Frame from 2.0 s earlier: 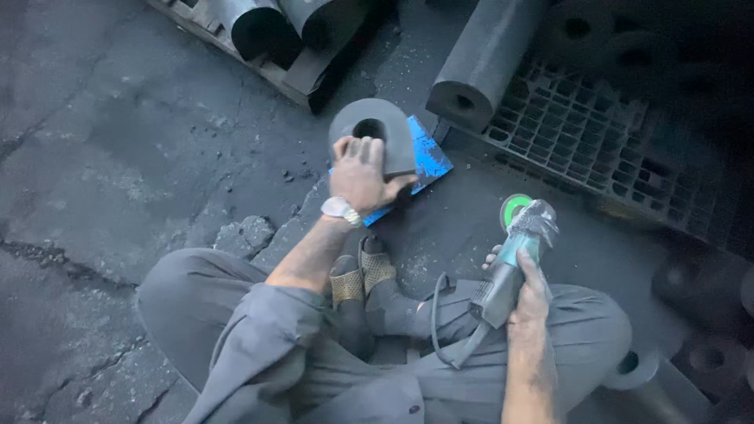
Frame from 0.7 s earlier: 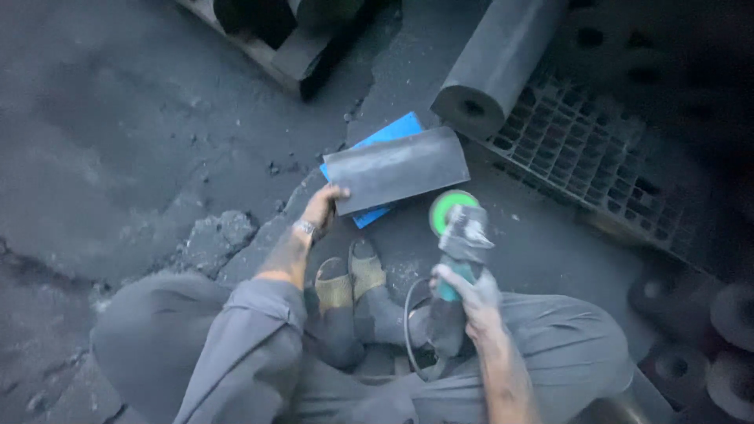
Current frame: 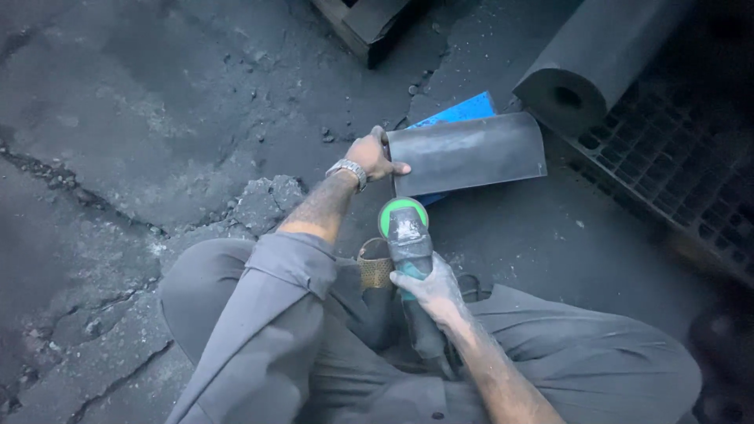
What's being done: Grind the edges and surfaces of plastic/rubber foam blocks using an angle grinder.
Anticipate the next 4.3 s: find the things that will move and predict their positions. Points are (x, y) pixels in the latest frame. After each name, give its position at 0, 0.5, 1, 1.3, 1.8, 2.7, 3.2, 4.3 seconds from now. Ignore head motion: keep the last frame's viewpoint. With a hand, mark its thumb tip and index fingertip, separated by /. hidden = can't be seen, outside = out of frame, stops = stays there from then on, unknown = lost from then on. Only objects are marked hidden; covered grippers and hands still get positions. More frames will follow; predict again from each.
angle grinder with green disc: (412, 271) (411, 268) (490, 261) (462, 264) (419, 267) (463, 254) (531, 249) (623, 276)
dark D-shaped rubber block: (465, 154) (465, 155) (469, 156) (467, 155) (467, 152) (467, 152) (467, 150) (462, 139)
left hand: (408, 172)/(383, 141) (406, 175)/(384, 143) (407, 175)/(384, 144) (405, 173)/(382, 142) (405, 174)/(381, 143) (403, 169)/(379, 140) (403, 169)/(380, 140) (408, 142)/(391, 150)
right hand: (394, 279)/(406, 260) (393, 275)/(403, 258) (474, 254)/(482, 248) (443, 262)/(455, 251) (398, 270)/(408, 253) (443, 250)/(450, 243) (524, 234)/(526, 230) (628, 268)/(618, 259)

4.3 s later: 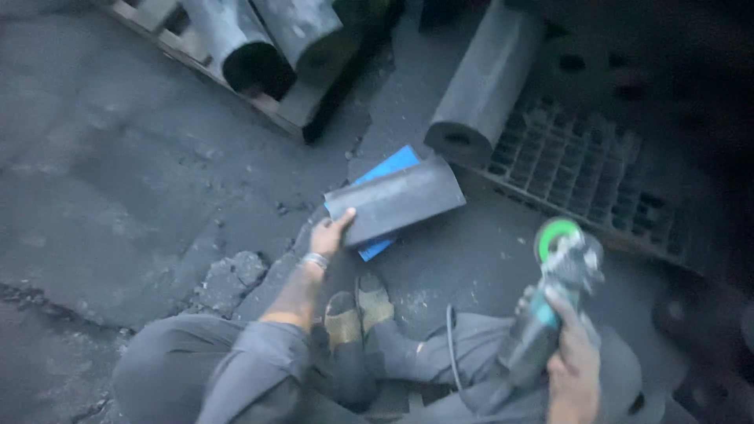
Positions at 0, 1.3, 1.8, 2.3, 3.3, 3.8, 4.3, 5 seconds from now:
angle grinder with green disc: (550, 300) hidden hidden (516, 265) (434, 240) (431, 249) (428, 256) (446, 266)
dark D-shaped rubber block: (395, 201) (291, 133) outside outside hidden hidden hidden hidden
left hand: (350, 212)/(339, 220) (250, 152)/(232, 156) outside (420, 246)/(404, 239) (433, 306)/(417, 278) unknown

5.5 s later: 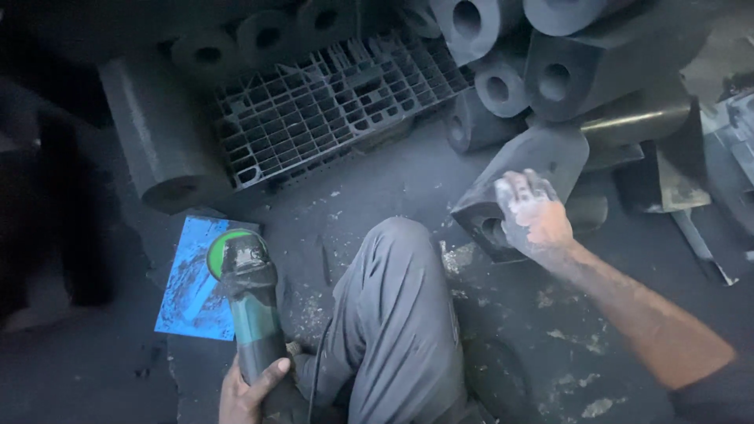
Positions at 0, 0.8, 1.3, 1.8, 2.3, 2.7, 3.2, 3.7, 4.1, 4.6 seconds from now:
angle grinder with green disc: (254, 312) (134, 393) (140, 398) (109, 417) outside outside outside (227, 352) (250, 343) (253, 343)
dark D-shaped rubber block: (521, 188) (483, 197) (345, 218) (364, 229) (242, 286) (173, 301) (158, 302) stops
left hand: (281, 363)/(274, 343) outside/(193, 405) outside/(191, 413) outside/(164, 420) outside outside outside (226, 416)/(258, 365) (237, 388)/(270, 350) (248, 386)/(289, 368)
right hand: (506, 221)/(497, 185) (487, 181)/(468, 155) (329, 203)/(305, 175) (352, 209)/(350, 190) (241, 255)/(213, 228) (159, 283)/(131, 262) (173, 275)/(178, 248) (232, 346)/(235, 344) (250, 340)/(258, 335) (246, 350)/(258, 340)

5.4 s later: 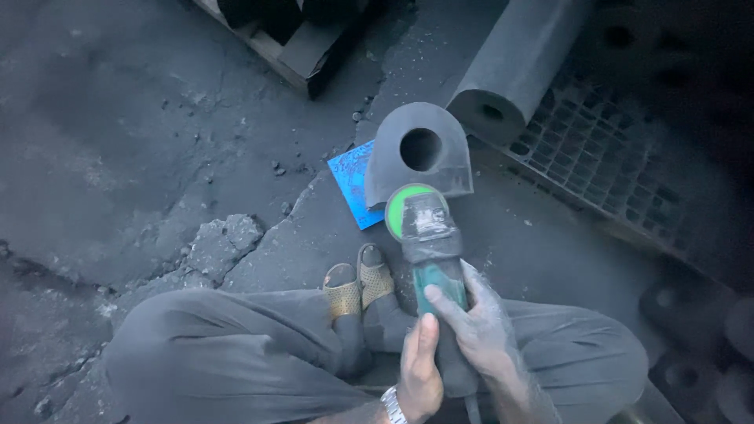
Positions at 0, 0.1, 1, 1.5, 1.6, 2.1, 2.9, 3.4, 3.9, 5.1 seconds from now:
angle grinder with green disc: (435, 280) (455, 281) (487, 281) (524, 288) (521, 287) (472, 276) (428, 263) (421, 250) (422, 236) (458, 267)
left hand: (428, 318)/(459, 311) (442, 316)/(471, 309) (476, 300)/(487, 300) (514, 309)/(494, 310) (523, 310)/(502, 308) (473, 298)/(476, 305) (428, 290)/(448, 287) (422, 275)/(446, 270) (420, 257)/(442, 256) (452, 284)/(466, 290)
right hand: (432, 292)/(439, 266) (451, 292)/(454, 271) (487, 271)/(479, 269) (534, 275)/(515, 271) (538, 279)/(513, 274) (477, 261)/(463, 260) (421, 262)/(434, 245) (416, 246)/(426, 230) (415, 230)/(420, 225) (449, 259)/(445, 252)

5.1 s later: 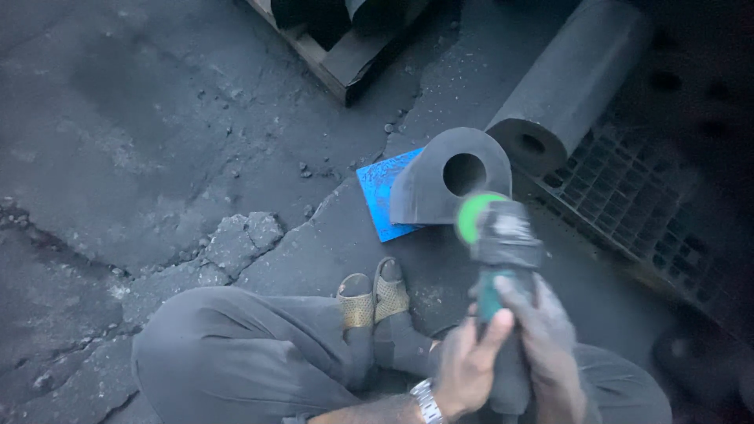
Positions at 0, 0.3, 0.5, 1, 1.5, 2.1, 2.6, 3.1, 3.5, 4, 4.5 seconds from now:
angle grinder with green disc: (502, 294) (496, 283) (512, 286) (518, 286) (482, 259) (513, 289) (525, 282) (521, 298) (535, 303) (514, 306) (517, 305)
left hand: (499, 312)/(505, 318) (497, 303)/(505, 307) (508, 301)/(511, 310) (511, 300)/(513, 306) (478, 279)/(486, 285) (509, 302)/(508, 305) (519, 299)/(517, 308) (519, 322)/(515, 324) (529, 315)/(523, 331) (517, 325)/(516, 326) (519, 331)/(515, 336)
right hand: (494, 285)/(487, 276) (499, 267)/(489, 261) (507, 271)/(496, 264) (516, 267)/(502, 264) (479, 241)/(469, 238) (511, 272)/(496, 268) (524, 267)/(511, 258) (526, 283)/(513, 279) (534, 285)/(518, 282) (512, 295)/(501, 289) (526, 293)/(510, 286)

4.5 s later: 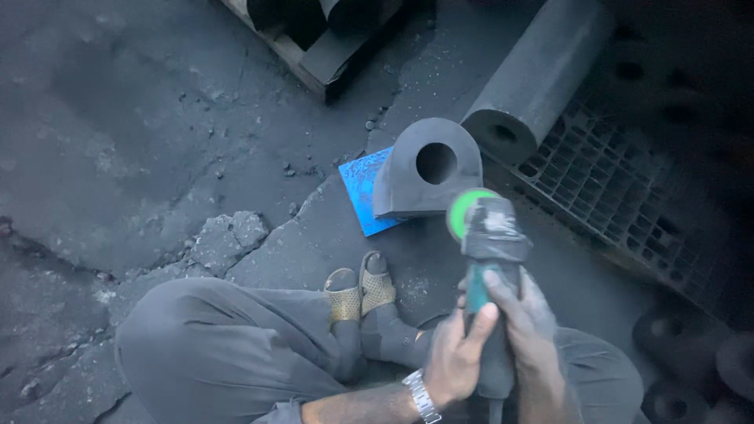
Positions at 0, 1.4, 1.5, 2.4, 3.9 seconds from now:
angle grinder with green disc: (491, 285) (518, 308) (515, 302) (486, 289) (467, 286)
left hand: (492, 309)/(491, 315) (398, 214)/(433, 184) (380, 211)/(426, 185) (472, 315)/(466, 318) (447, 312)/(460, 299)
right hand: (498, 272)/(485, 268) (526, 299)/(509, 288) (521, 292)/(506, 283) (486, 277)/(478, 273) (457, 283)/(461, 273)

